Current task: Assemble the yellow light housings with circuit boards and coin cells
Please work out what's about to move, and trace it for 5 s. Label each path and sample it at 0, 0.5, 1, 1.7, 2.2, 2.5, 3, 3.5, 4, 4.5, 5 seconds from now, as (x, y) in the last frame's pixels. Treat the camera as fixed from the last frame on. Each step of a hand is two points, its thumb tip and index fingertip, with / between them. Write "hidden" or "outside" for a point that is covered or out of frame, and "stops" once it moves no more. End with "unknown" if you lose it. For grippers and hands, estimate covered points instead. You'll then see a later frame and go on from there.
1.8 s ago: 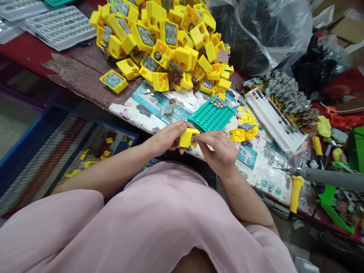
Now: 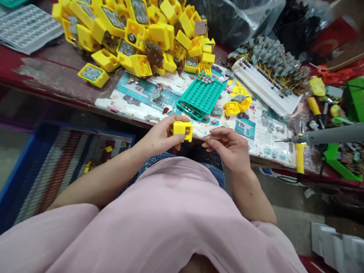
yellow light housing: (183, 130) (189, 117) (184, 104) (183, 104) (190, 108) (191, 108) (191, 111) (191, 112) (187, 108) (193, 100) (189, 102)
silver coin cell: hidden hidden (207, 80) (202, 92) (201, 100) (196, 105) hidden hidden hidden hidden (193, 100)
left hand: (187, 138)/(186, 123) (197, 122)/(195, 113) (188, 109)/(187, 100) (189, 105)/(188, 100) (196, 110)/(194, 103) (197, 111)/(195, 104) (198, 114)/(195, 107) (196, 117)/(195, 110) (200, 105)/(192, 107) (203, 95)/(195, 97) (193, 102)/(192, 92)
right hand: (204, 142)/(203, 135) (201, 117)/(197, 115) (206, 83)/(205, 86) (202, 94)/(203, 93) (204, 104)/(199, 102) (203, 107)/(197, 105) (203, 109)/(197, 109) (202, 113)/(197, 112) (237, 98)/(234, 87) (226, 84)/(227, 88) (225, 87)/(223, 88)

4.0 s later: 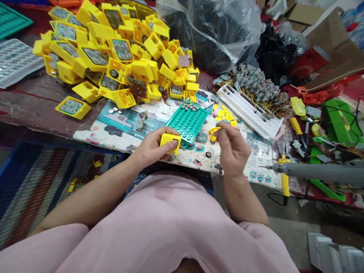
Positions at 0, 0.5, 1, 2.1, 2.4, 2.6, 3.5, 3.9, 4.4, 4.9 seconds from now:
yellow light housing: (170, 143) (176, 135) (172, 137) (176, 132) (179, 135) (179, 135) (178, 132) (173, 129) (166, 126) (182, 145)
small yellow battery cover: hidden hidden hidden (194, 142) hidden hidden hidden (201, 142) (206, 142) (197, 150)
silver coin cell: hidden hidden (177, 134) (179, 129) (182, 132) (183, 133) (180, 128) (173, 125) (164, 120) (187, 144)
left hand: (182, 142)/(177, 138) (184, 134)/(179, 129) (174, 141)/(177, 123) (179, 133)/(177, 129) (183, 137)/(175, 132) (185, 139)/(176, 133) (180, 134)/(176, 130) (174, 131)/(175, 128) (162, 125)/(168, 119) (186, 148)/(182, 139)
right hand: (217, 137)/(214, 126) (214, 107)/(215, 111) (208, 120)/(207, 121) (196, 144)/(193, 136) (188, 144)/(186, 136) (187, 144)/(185, 137) (188, 145)/(181, 140) (196, 146)/(191, 140) (204, 143)/(203, 135) (202, 149)/(201, 146)

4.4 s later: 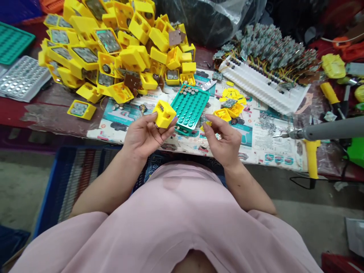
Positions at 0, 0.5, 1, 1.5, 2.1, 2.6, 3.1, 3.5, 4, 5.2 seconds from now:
yellow light housing: (164, 114) (183, 132) (183, 130) (183, 133) (188, 137) (189, 136) (189, 138) (202, 149) (232, 142) (235, 142)
gray electric screwdriver: (336, 130) (336, 130) (336, 130) (336, 130) (336, 130) (336, 130) (336, 130) (336, 130) (336, 130) outside
small yellow battery cover: (206, 125) (198, 134) (191, 131) (188, 129) (193, 133) (195, 133) (194, 136) (206, 149) (236, 143) (238, 144)
silver coin cell: (161, 108) (187, 131) (185, 127) hidden hidden hidden hidden hidden hidden hidden
left hand: (159, 114)/(166, 107) (185, 134)/(183, 126) (184, 130)/(185, 119) (186, 135)/(186, 123) (190, 140)/(191, 128) (191, 139)/(192, 128) (193, 141)/(192, 130) (202, 149)/(203, 129) (213, 140)/(212, 141) (257, 117)/(250, 118)
right hand: (204, 126)/(202, 118) (202, 133)/(201, 131) (196, 140)/(189, 136) (190, 142)/(183, 137) (189, 139)/(188, 122) (190, 137)/(188, 124) (192, 143)/(190, 126) (202, 160)/(208, 138) (237, 154)/(248, 141) (327, 135)/(329, 129)

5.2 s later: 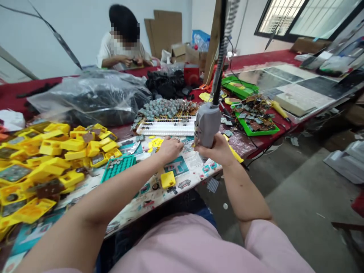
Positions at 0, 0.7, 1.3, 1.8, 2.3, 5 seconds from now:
yellow light housing: (168, 180) (168, 180) (168, 180) (168, 180) (168, 180) (181, 190)
gray electric screwdriver: (207, 125) (198, 130) (208, 143) (202, 145) (180, 158) hidden
left hand: (181, 148)/(180, 150) (171, 149)/(172, 149) (172, 149)/(174, 149) (175, 146)/(176, 147) (157, 186)/(165, 186) (179, 194)/(180, 191)
right hand: (192, 148)/(197, 141) (181, 146)/(190, 136) (232, 144)/(200, 134) (238, 132)/(208, 125) (185, 178)/(178, 159) unknown

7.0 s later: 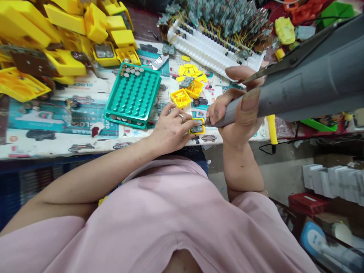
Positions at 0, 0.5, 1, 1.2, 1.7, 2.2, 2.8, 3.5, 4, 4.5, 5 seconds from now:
yellow light housing: (197, 127) (197, 127) (197, 127) (197, 127) (197, 126) (198, 128) (192, 130) (189, 132) (188, 131) (186, 130) (186, 107)
gray electric screwdriver: (299, 91) (305, 78) (314, 61) (338, 77) (341, 60) (307, 87) stops
gray LED circuit board: (197, 128) (197, 128) (197, 127) (197, 127) (197, 126) (195, 128) (192, 130) (187, 116) hidden hidden hidden
small round speaker: hidden hidden hidden hidden hidden hidden hidden (187, 134) (187, 133) (187, 133) (215, 102)
left hand: (193, 132)/(197, 125) (195, 133)/(197, 124) (194, 133)/(196, 124) (198, 134)/(199, 123) (200, 114)/(202, 110) (196, 128)/(200, 117) (192, 130)/(191, 125) (192, 119)/(186, 111) (188, 137)/(192, 109) (183, 134)/(193, 107) (179, 114)/(189, 95)

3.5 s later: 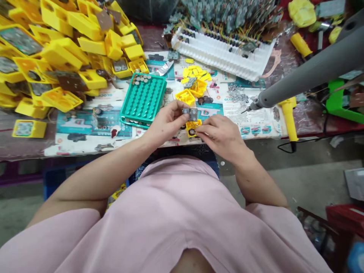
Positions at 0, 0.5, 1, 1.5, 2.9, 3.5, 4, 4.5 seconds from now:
yellow light housing: (193, 130) (194, 130) (191, 128) (190, 106) hidden hidden hidden hidden
gray LED circuit board: (190, 114) hidden hidden hidden hidden (104, 125) (104, 125) hidden
small round speaker: (192, 132) (193, 131) (192, 131) (217, 99) hidden hidden hidden hidden
yellow light housing with loose wiring: hidden hidden hidden hidden hidden (8, 71) outside (106, 102)
left hand: (195, 116)/(190, 110) (194, 136)/(196, 108) (188, 132)/(195, 105) (184, 113)/(192, 94) (107, 126)/(102, 112) (25, 76)/(2, 53) outside (93, 80)/(116, 87)
right hand: (198, 131)/(196, 131) (200, 129)/(200, 128) (197, 126)/(198, 128) (221, 104)/(220, 106) (144, 122)/(146, 122) (101, 115)/(108, 115) (63, 90)/(79, 51) (126, 128)/(138, 101)

